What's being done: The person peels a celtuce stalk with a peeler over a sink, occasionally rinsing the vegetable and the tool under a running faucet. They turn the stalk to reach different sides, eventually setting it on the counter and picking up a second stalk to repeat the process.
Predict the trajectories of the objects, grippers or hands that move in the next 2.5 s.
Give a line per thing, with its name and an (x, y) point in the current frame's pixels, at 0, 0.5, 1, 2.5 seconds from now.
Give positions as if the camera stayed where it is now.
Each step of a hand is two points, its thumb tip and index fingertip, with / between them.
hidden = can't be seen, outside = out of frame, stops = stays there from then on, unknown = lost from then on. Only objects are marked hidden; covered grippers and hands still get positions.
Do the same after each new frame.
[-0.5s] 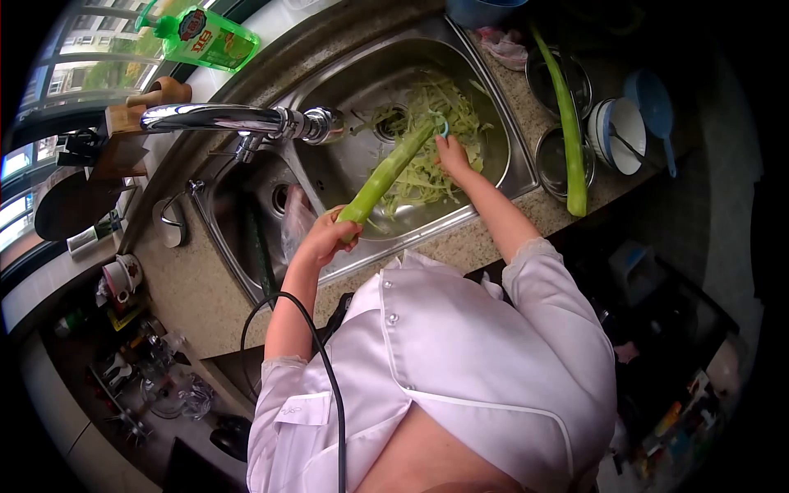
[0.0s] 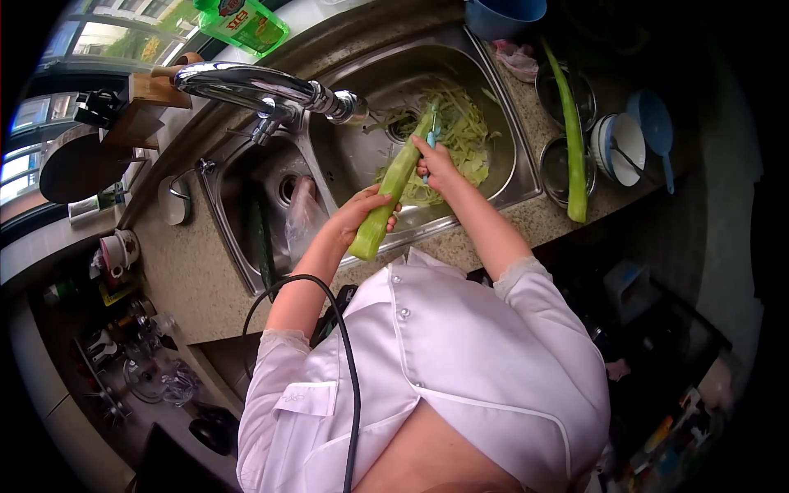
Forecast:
thick green celtuce stalk: (394, 182) (393, 199) (391, 192) (392, 184)
light blue vegetable peeler: (430, 143) (404, 173) (406, 171) (393, 183)
right hand: (415, 137)/(418, 145) (416, 185)/(426, 185) (415, 183)/(425, 181) (404, 195)/(413, 192)

